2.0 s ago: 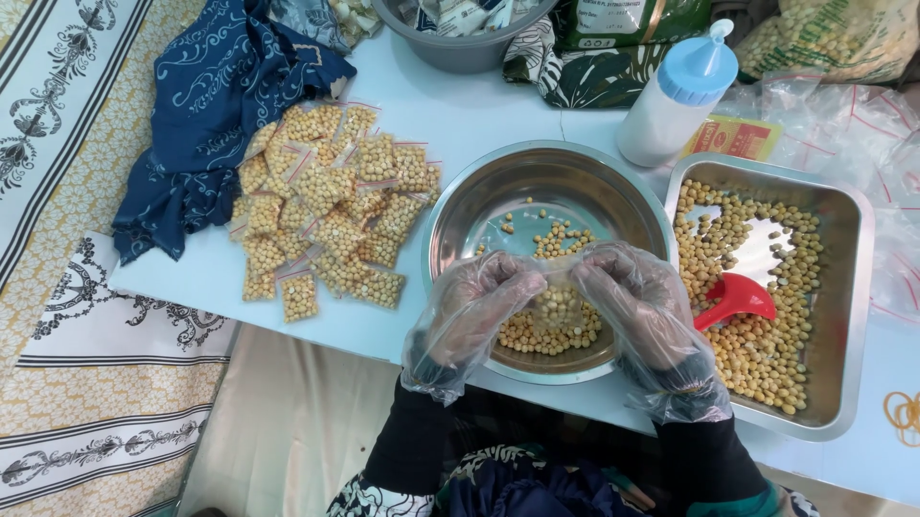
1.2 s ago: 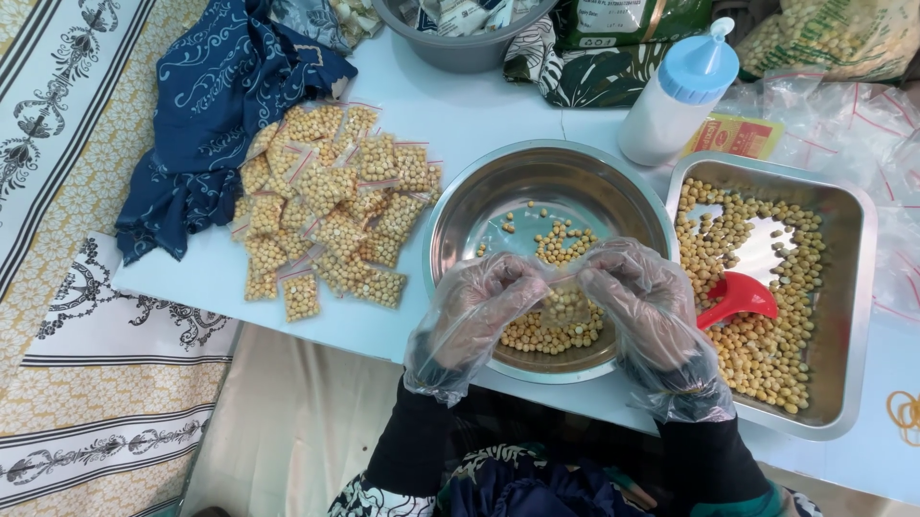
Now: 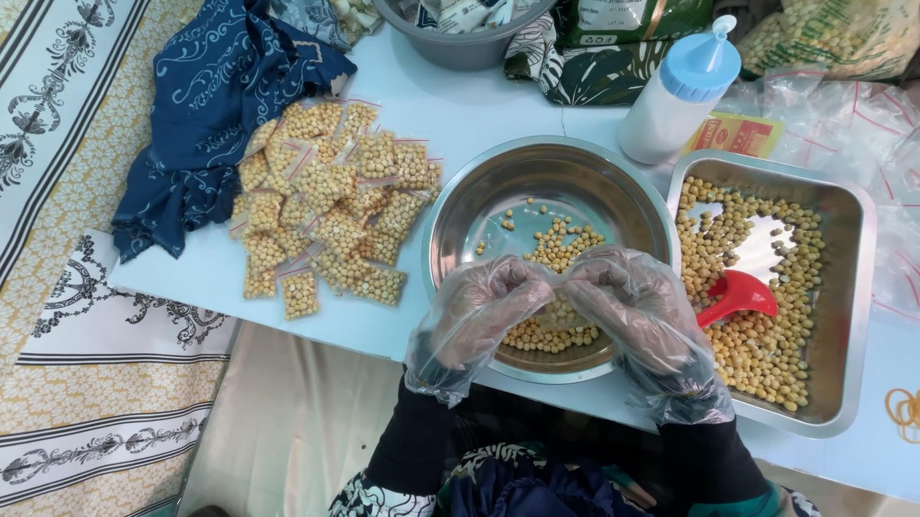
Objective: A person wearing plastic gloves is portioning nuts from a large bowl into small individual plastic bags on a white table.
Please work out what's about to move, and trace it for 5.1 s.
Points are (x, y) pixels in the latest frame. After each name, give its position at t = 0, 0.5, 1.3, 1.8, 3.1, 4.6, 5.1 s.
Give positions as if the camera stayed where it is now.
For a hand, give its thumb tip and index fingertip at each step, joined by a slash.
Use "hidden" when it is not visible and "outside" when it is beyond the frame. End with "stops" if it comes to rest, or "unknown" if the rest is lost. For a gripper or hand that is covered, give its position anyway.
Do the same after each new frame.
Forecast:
small zip bag of chickpeas: (558, 302) (569, 291) (567, 260) (571, 251) (569, 263) (559, 262) (553, 269)
left hand: (529, 300)/(542, 283) (556, 313)/(567, 286) (551, 303)/(556, 262) (562, 304)/(558, 275) (567, 302)/(568, 293) (555, 292)/(550, 291) (552, 266)/(545, 282)
right hand: (566, 294)/(571, 290) (574, 281)/(575, 276) (566, 278)/(569, 272) (561, 281)/(580, 279) (568, 281)/(575, 287) (571, 275)/(570, 283) (555, 285)/(564, 288)

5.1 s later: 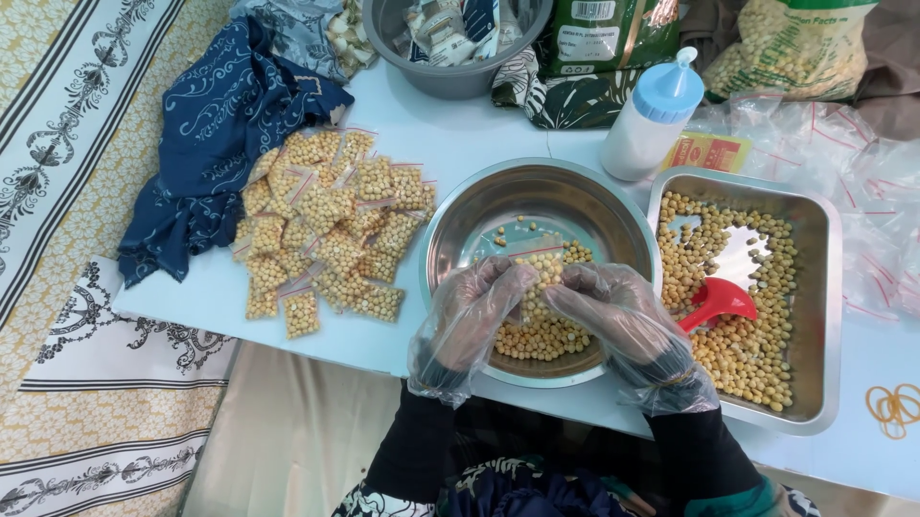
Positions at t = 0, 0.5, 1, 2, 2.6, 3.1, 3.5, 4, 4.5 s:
small zip bag of chickpeas: (539, 279) (543, 262) (540, 260) (346, 174) (362, 175) (374, 176) stops
left hand: (535, 272)/(531, 289) (536, 299)/(535, 301) (529, 293)/(536, 286) (327, 230)/(307, 208) (410, 203)/(386, 172) (704, 268)/(695, 214) (912, 338)/(896, 290) outside/(900, 279) (866, 326)/(835, 275)
right hand: (540, 290)/(550, 295) (543, 280)/(552, 281) (548, 282)/(551, 284) (342, 203)/(347, 194) (434, 180)/(438, 163) (731, 287)/(718, 252) outside (881, 231)/(916, 221) outside

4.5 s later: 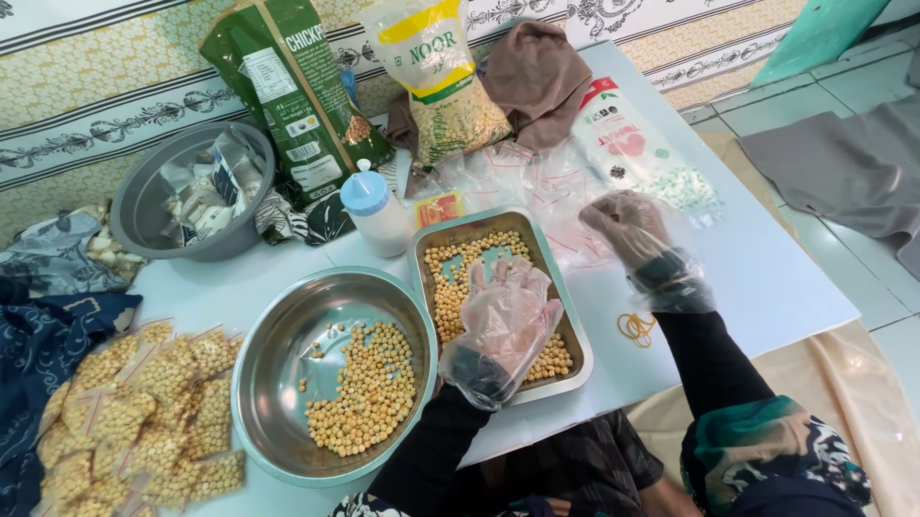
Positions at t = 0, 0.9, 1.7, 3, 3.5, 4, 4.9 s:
small clear zip bag: (589, 230) (333, 399) (331, 421) (254, 459) (226, 475) (246, 465) (235, 473)
left hand: (564, 309)/(542, 279) (334, 460)/(275, 367) (339, 464)/(293, 405) (281, 473)/(236, 443) (254, 493)/(234, 440) (271, 475)/(226, 446) (256, 492)/(235, 433)
right hand: (578, 211)/(583, 214) (366, 371)/(340, 380) (371, 379)/(351, 392) (326, 453)/(335, 431) (288, 446)/(273, 428) (322, 470)/(314, 423) (290, 442)/(277, 429)

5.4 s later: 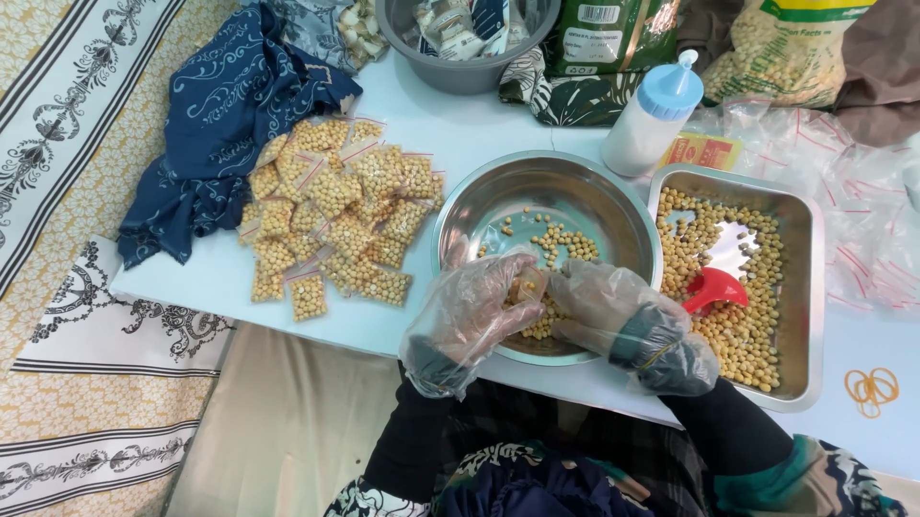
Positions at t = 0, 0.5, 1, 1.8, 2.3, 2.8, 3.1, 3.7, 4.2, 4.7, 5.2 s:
small clear zip bag: (526, 286) (527, 285) (526, 285) (525, 289) (526, 289) (532, 279) (548, 273) (554, 259) stops
left hand: (546, 323)/(529, 264) (548, 319)/(533, 263) (555, 319)/(538, 263) (548, 314)/(532, 268) (552, 323)/(532, 271) (507, 277)/(529, 254) (557, 311)/(564, 263) (556, 296)/(552, 275) (557, 276)/(553, 262) (540, 279)/(554, 268) (542, 285)/(552, 266)
right hand: (547, 334)/(544, 287) (551, 292)/(557, 281) (556, 273)/(547, 264) (552, 304)/(550, 292) (540, 288)/(538, 268) (550, 273)/(550, 257) (568, 263)/(556, 256) (559, 272)/(553, 255) (553, 286)/(557, 264) (559, 280)/(565, 278) (560, 278)/(567, 275)

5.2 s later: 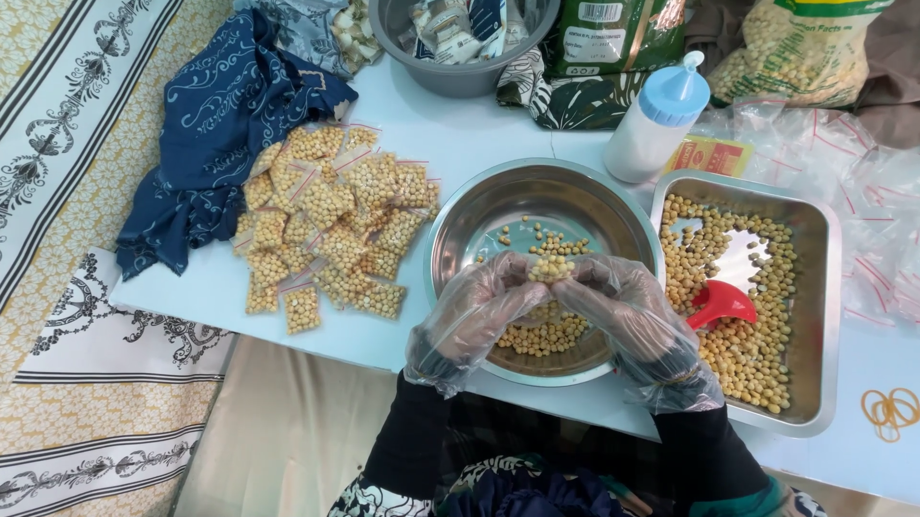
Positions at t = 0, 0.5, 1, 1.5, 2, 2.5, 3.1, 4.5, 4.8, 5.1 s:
small clear zip bag: (551, 270) (550, 272) (553, 280) (550, 284) (550, 286) (543, 291) (543, 287) (552, 283) stops
left hand: (533, 299)/(545, 278) (542, 293)/(542, 285) (538, 297)/(540, 296) (525, 289)/(538, 279) (542, 291)/(540, 285) (538, 280)/(536, 294) (541, 304)/(544, 289) (539, 281)/(535, 273) (536, 288)/(538, 277) (571, 309)/(562, 276)

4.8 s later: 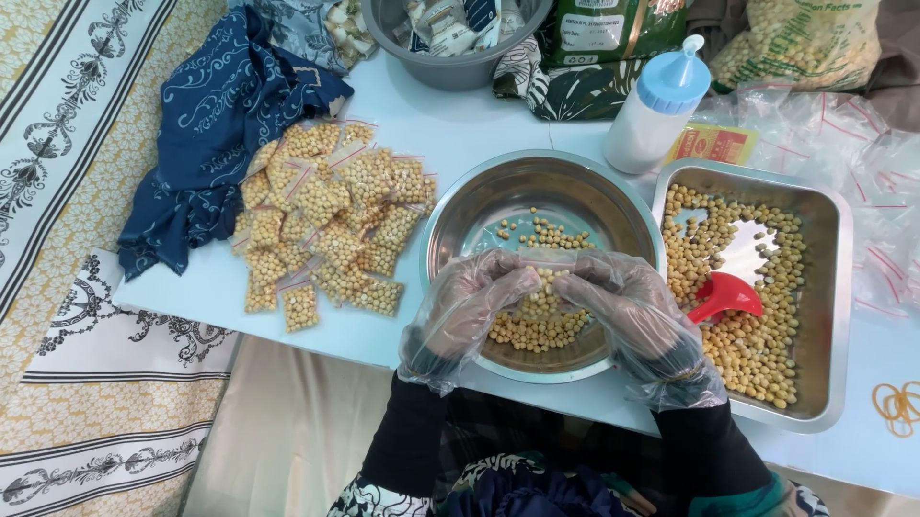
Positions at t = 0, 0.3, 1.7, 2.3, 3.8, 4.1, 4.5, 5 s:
left hand: (529, 285)/(530, 274) (562, 306)/(554, 272) (532, 291)/(536, 279) (538, 294)/(531, 288) (528, 284)/(530, 292) (530, 291)/(536, 291) (524, 279)/(522, 289) (528, 275)/(523, 287)
right hand: (546, 287)/(550, 275) (550, 281)/(552, 271) (551, 288)/(552, 280) (548, 293)/(553, 290) (553, 284)/(555, 289) (553, 286)/(555, 288) (556, 277)/(558, 280) (561, 274)/(558, 276)

